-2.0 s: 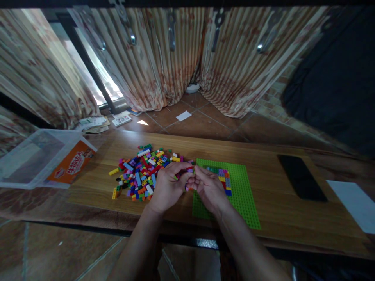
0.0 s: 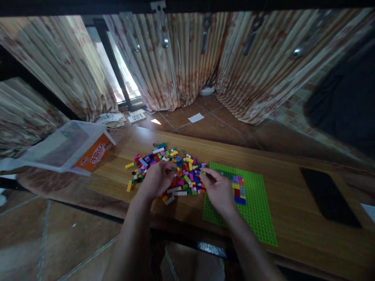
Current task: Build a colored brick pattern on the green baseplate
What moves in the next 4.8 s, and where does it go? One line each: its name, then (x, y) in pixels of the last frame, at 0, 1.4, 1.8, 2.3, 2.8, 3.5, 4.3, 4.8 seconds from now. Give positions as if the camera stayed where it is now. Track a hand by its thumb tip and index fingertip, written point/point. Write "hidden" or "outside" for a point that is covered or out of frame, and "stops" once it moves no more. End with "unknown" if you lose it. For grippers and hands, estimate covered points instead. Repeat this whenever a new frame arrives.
left hand: (171, 172)/(178, 169) (128, 163)/(128, 157) (137, 157)/(138, 156) (138, 159)/(141, 160) (125, 164)/(128, 164) (137, 187)/(136, 179) (188, 181)/(189, 172) (195, 176)/(194, 172)
right hand: (201, 174)/(198, 170) (196, 180)/(193, 177) (196, 181)/(194, 178) (196, 180)/(193, 178) (196, 181)/(193, 179) (194, 184)/(191, 181) (188, 182)/(188, 175) (196, 173)/(193, 176)

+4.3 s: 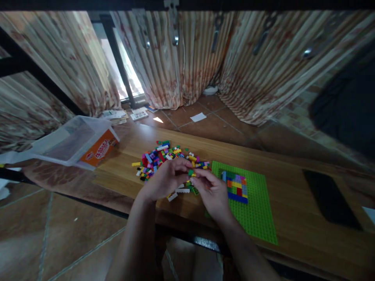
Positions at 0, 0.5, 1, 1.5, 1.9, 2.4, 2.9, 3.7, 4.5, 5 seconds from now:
left hand: (193, 179)/(193, 170) (199, 174)/(198, 169) (203, 170)/(200, 176) (187, 164)/(186, 169) (187, 164)/(188, 168) (187, 168)/(188, 162) (176, 167)/(176, 164) (152, 160)/(154, 161) (179, 162)/(188, 157) (183, 165)/(185, 160)
right hand: (192, 179)/(192, 173) (200, 171)/(197, 174) (199, 171)/(197, 179) (196, 173)/(194, 173) (198, 173)/(196, 173) (198, 175)/(196, 173) (201, 175)/(198, 173) (175, 198)/(170, 200) (189, 188)/(183, 189) (196, 182)/(190, 180)

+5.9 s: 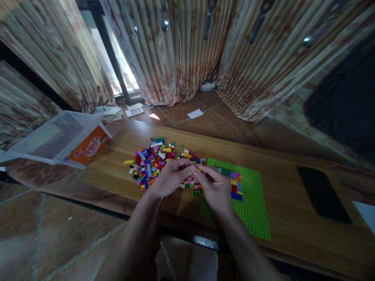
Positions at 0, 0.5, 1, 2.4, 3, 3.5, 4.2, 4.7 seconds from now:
left hand: (199, 168)/(197, 174) (178, 160)/(177, 160) (167, 163)/(170, 158) (183, 163)/(186, 163) (189, 171)/(197, 170) (148, 160)/(153, 158) (145, 156)/(146, 154) (179, 157)/(184, 159)

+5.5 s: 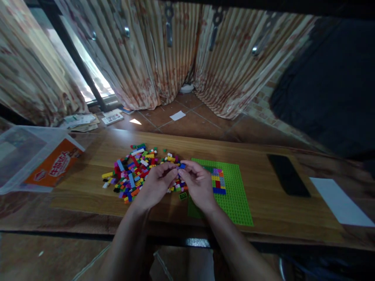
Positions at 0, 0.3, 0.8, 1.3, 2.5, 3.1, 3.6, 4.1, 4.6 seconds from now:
dark blue brick: (182, 166) (184, 167) (183, 170) (179, 175) (176, 174) (172, 175) (172, 172) stops
left hand: (181, 170)/(180, 175) (180, 168)/(182, 171) (158, 170)/(156, 168) (133, 167)/(139, 164) (151, 161)/(155, 158) (166, 167)/(166, 177) (164, 168)/(164, 176) (169, 166)/(168, 170) (166, 164)/(167, 167)
right hand: (180, 171)/(179, 164) (182, 170)/(181, 163) (180, 174)/(180, 168) (177, 178)/(176, 170) (177, 176)/(172, 170) (173, 178)/(169, 170) (174, 173)/(172, 169) (177, 172)/(172, 169) (177, 172)/(169, 168)

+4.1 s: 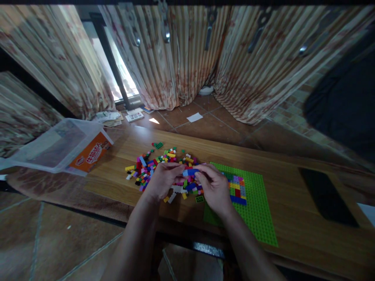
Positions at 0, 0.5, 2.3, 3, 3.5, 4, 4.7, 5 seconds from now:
dark blue brick: (192, 172) (191, 172) (193, 171) (194, 174) (193, 175) (187, 177) stops
right hand: (197, 173)/(192, 170) (197, 173)/(189, 168) (193, 173)/(193, 168) (196, 171)/(195, 167) (195, 176)/(195, 170) (191, 179)/(190, 174) stops

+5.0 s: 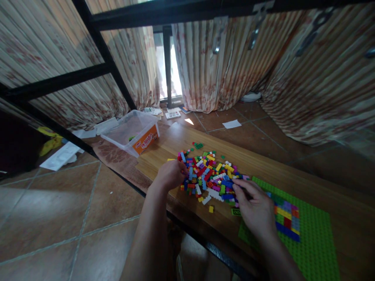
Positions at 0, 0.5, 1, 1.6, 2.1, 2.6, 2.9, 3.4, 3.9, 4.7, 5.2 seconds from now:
small magenta brick: hidden hidden hidden hidden hidden hidden hidden hidden (241, 170) (243, 178) (254, 182)
left hand: (184, 176)/(188, 176) (189, 171)/(190, 174) (194, 168)/(195, 170) (184, 152)/(185, 148) (206, 156)/(205, 157) (200, 159)/(203, 163) (206, 160)/(210, 159) (211, 161)/(215, 160) (232, 169)/(237, 161) (245, 179)/(252, 178) (212, 163)/(217, 163)
right hand: (236, 186)/(231, 182) (223, 190)/(218, 184) (220, 191)/(217, 185) (222, 188)/(220, 186) (228, 187)/(223, 185) (231, 185)/(226, 184) (233, 184)/(228, 182) (237, 183)/(231, 181) (243, 179)/(240, 173) (248, 181)/(244, 180) (257, 182)/(254, 182)

